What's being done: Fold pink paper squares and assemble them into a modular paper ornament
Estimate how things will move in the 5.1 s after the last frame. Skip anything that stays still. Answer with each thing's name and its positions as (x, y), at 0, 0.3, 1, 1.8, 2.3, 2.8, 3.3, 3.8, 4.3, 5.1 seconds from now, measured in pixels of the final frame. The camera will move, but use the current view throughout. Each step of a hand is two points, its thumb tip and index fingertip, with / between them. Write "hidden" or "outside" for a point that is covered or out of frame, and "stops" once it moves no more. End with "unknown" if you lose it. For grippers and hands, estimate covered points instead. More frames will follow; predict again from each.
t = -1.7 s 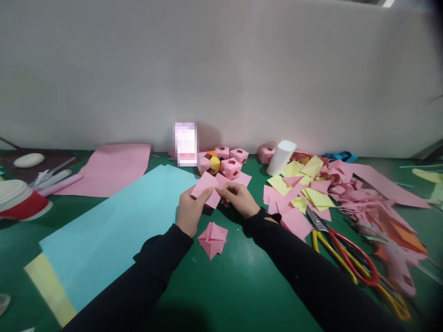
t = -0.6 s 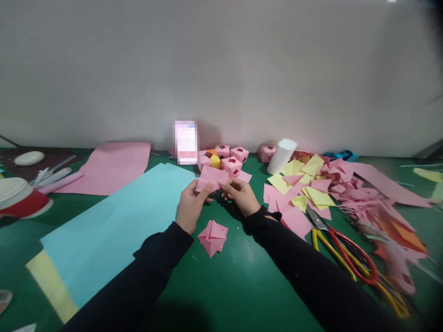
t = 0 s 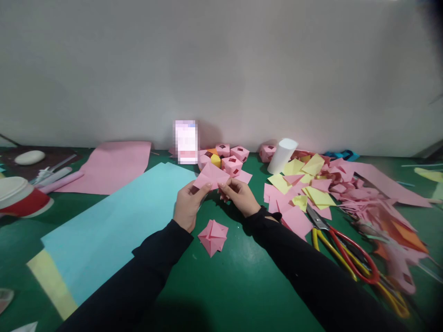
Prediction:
left hand: (213, 183)/(210, 184) (214, 184)/(212, 187) (215, 184)/(212, 188) (219, 186)/(212, 182) (216, 185)/(211, 182) (216, 185)/(210, 184) (211, 182)/(207, 183) (204, 179)/(203, 181) (213, 183)/(210, 185) (218, 186)/(216, 189)
right hand: (219, 183)/(224, 193) (215, 188)/(222, 195) (215, 187)/(223, 196) (217, 186)/(221, 192) (217, 187)/(219, 194) (215, 189)/(219, 195) (219, 182)/(225, 191) (224, 181)/(220, 182) (220, 186)/(220, 189) (219, 186)/(227, 193)

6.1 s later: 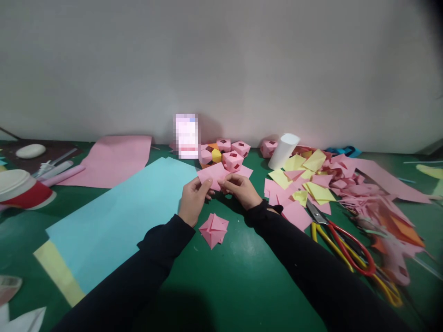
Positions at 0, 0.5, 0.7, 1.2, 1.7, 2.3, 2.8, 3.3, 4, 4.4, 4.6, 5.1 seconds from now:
right hand: (219, 181)/(224, 187) (219, 181)/(224, 186) (220, 180)/(224, 185) (218, 180)/(222, 187) (221, 177)/(224, 184) (215, 182)/(221, 193) (213, 184)/(219, 193) (218, 178)/(220, 185) (221, 176)/(219, 185) (228, 170)/(226, 180) (227, 172)/(227, 183) (221, 179)/(221, 183)

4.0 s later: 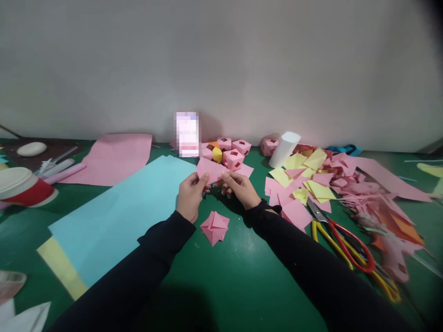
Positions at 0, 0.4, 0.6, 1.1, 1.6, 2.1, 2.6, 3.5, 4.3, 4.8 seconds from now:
folded pink paper square: (212, 172) (213, 172) (214, 172) (217, 175) (219, 174) (216, 173) (216, 172) (219, 173) (219, 175) (219, 178)
left hand: (212, 173)/(210, 178) (214, 175)/(212, 179) (215, 176)/(212, 182) (221, 179)/(219, 178) (224, 180)/(222, 180) (220, 178)/(214, 184) (217, 176)/(213, 182) (220, 178)/(216, 184) (222, 179)/(218, 185) (223, 181)/(218, 184)
right hand: (222, 174)/(219, 183) (229, 169)/(227, 178) (228, 171)/(227, 181) (222, 177)/(222, 181) (223, 176)/(227, 183) (222, 176)/(222, 181) (220, 177)/(223, 181) (221, 176)/(226, 182) (222, 177)/(226, 181) (226, 172)/(227, 182)

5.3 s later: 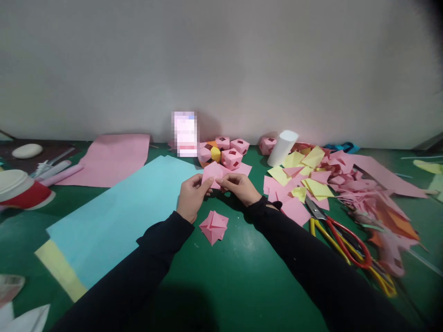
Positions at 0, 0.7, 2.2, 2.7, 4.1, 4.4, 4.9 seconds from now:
left hand: (216, 177)/(212, 184) (213, 175)/(210, 182) (218, 177)/(212, 187) (219, 178)/(215, 184) (207, 172)/(205, 179) (210, 173)/(207, 178) (216, 176)/(212, 183)

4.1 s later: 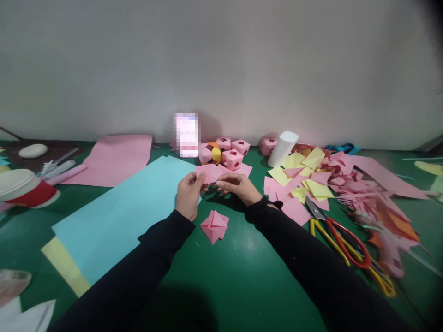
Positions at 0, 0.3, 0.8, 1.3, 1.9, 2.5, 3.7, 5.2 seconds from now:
folded pink paper square: (212, 173) (214, 174) (216, 177) (215, 176) (219, 177) (219, 176) (217, 178) (217, 181)
left hand: (208, 172)/(207, 179) (211, 173)/(209, 179) (217, 176)/(213, 183) (215, 175)/(213, 179) (220, 179)/(218, 182) (220, 179)/(218, 182) (219, 178)/(216, 182) (222, 180)/(220, 182)
right hand: (216, 185)/(216, 185) (223, 178)/(222, 181) (219, 182)/(218, 186) (220, 178)/(220, 182) (216, 181)/(226, 188) (215, 183)/(227, 188) (219, 176)/(224, 184) (219, 176)/(225, 184)

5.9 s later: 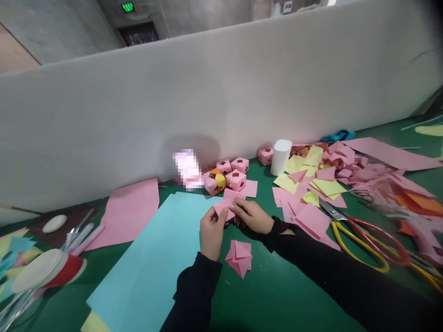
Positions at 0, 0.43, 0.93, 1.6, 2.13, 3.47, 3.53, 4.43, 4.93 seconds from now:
folded pink paper square: (226, 208) (220, 207) (222, 208) (232, 216) (234, 219) (235, 219) (235, 219) (239, 241) (240, 242)
left hand: (228, 207)/(228, 208) (225, 206)/(224, 212) (225, 206)/(225, 210) (235, 212)/(229, 221) (232, 210)/(228, 221) (225, 206)/(223, 219) (225, 206)/(223, 220) (216, 204)/(223, 214) (218, 204)/(226, 214)
right hand: (228, 208)/(236, 216) (227, 207)/(236, 218) (229, 207)/(235, 216) (232, 203)/(237, 210) (231, 205)/(237, 211) (231, 204)/(240, 211) (231, 204)/(241, 211) (234, 228)/(231, 226) (234, 207)/(235, 195)

